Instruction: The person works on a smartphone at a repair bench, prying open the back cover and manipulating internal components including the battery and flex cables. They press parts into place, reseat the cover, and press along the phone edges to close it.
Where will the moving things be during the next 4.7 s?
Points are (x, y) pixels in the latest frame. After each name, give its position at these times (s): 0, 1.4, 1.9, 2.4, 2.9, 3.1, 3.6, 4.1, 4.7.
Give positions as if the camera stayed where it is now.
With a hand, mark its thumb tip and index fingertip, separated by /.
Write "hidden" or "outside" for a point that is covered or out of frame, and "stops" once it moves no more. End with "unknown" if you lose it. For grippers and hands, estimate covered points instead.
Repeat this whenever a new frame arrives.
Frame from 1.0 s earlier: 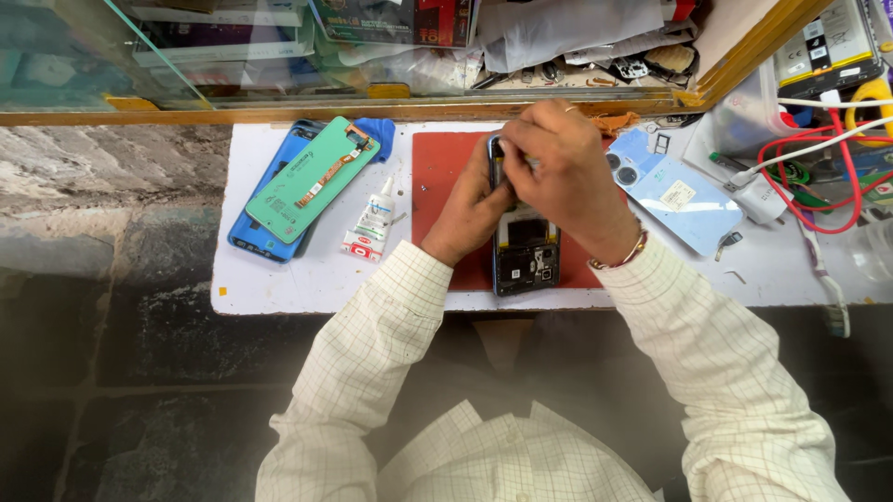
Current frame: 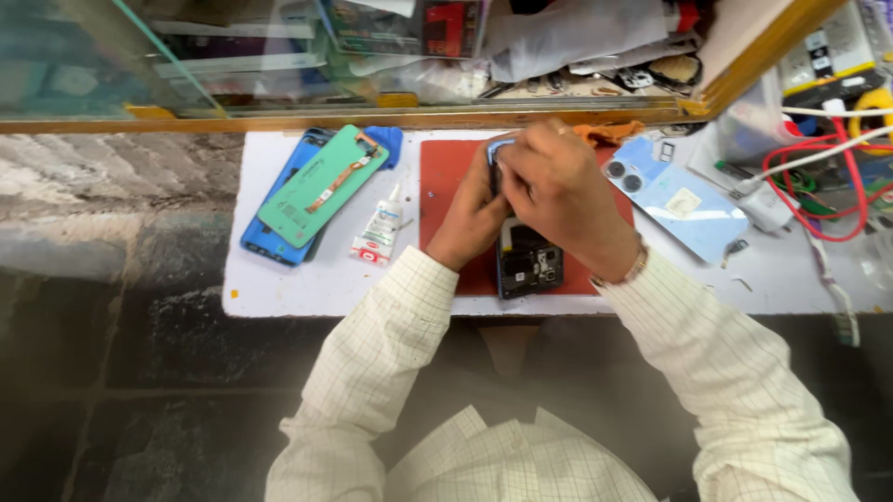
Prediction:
opened black smartphone with exposed battery: (526, 227) (512, 210) stops
left hand: (516, 184)/(514, 140) (476, 132)/(470, 152) (470, 147)/(482, 134) (466, 148)/(464, 144) (465, 141)/(469, 133) (464, 146)/(468, 141) (464, 145)/(450, 155) (464, 145)/(455, 140) (466, 150)/(455, 143)
right hand: (509, 165)/(507, 151) (548, 186)/(553, 181) (545, 184)/(551, 180) (540, 187)/(547, 183) (539, 187)/(546, 183) (538, 186)/(546, 182) (538, 187)/(547, 186) stops

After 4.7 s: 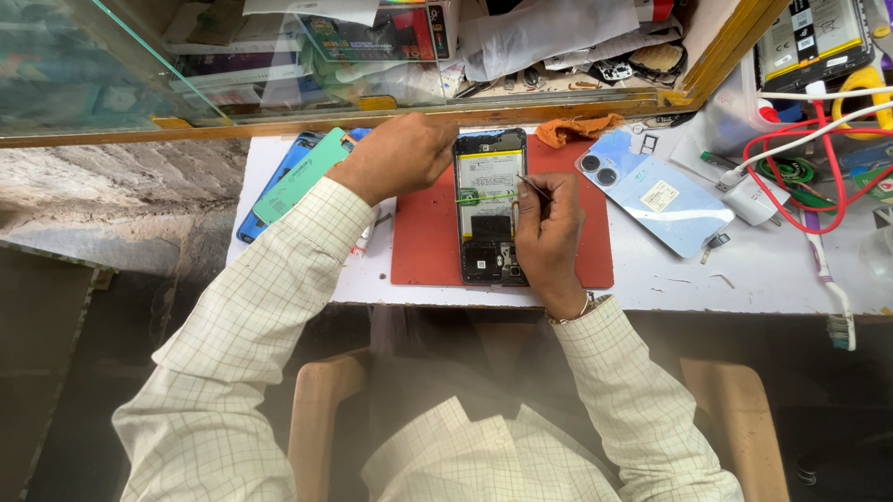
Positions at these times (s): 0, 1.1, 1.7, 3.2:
left hand: (452, 149)/(443, 143) (454, 139)/(435, 133) (453, 142)/(455, 141) (461, 120)/(478, 98)

